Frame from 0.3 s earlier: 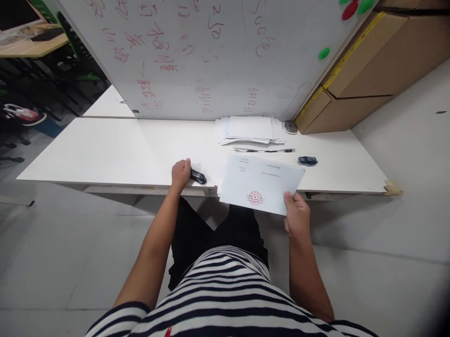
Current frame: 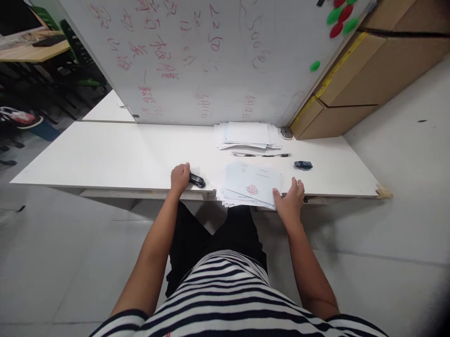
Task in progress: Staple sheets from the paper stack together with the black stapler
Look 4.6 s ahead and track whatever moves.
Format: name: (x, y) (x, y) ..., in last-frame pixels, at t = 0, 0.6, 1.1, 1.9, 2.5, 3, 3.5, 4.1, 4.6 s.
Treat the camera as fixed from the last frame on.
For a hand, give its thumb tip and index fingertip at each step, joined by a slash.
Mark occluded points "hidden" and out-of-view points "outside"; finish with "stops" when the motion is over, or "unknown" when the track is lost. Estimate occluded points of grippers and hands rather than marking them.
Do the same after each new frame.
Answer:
white sheets with red stamp: (254, 184) (245, 189) (245, 189) (245, 189) (245, 189) (245, 189) (245, 189) hidden hidden
plain white sheets: hidden (245, 132) (247, 135) (243, 129) (250, 173) (257, 164) (254, 171) (235, 165) (247, 181)
left hand: (187, 163)/(190, 175) (187, 164)/(188, 175) (187, 164)/(190, 174) (187, 163)/(187, 175) (191, 167)/(191, 164) (239, 176)/(241, 171) (245, 179)/(244, 178) (236, 182)/(234, 173) (210, 182)/(205, 166)
right hand: (276, 188)/(292, 178) (248, 145)/(249, 138) (248, 145)/(249, 145) (254, 137)/(255, 139) (270, 182)/(265, 185) (267, 187)/(267, 185) (260, 191)/(259, 190) (253, 200)/(265, 187) (261, 203)/(257, 199)

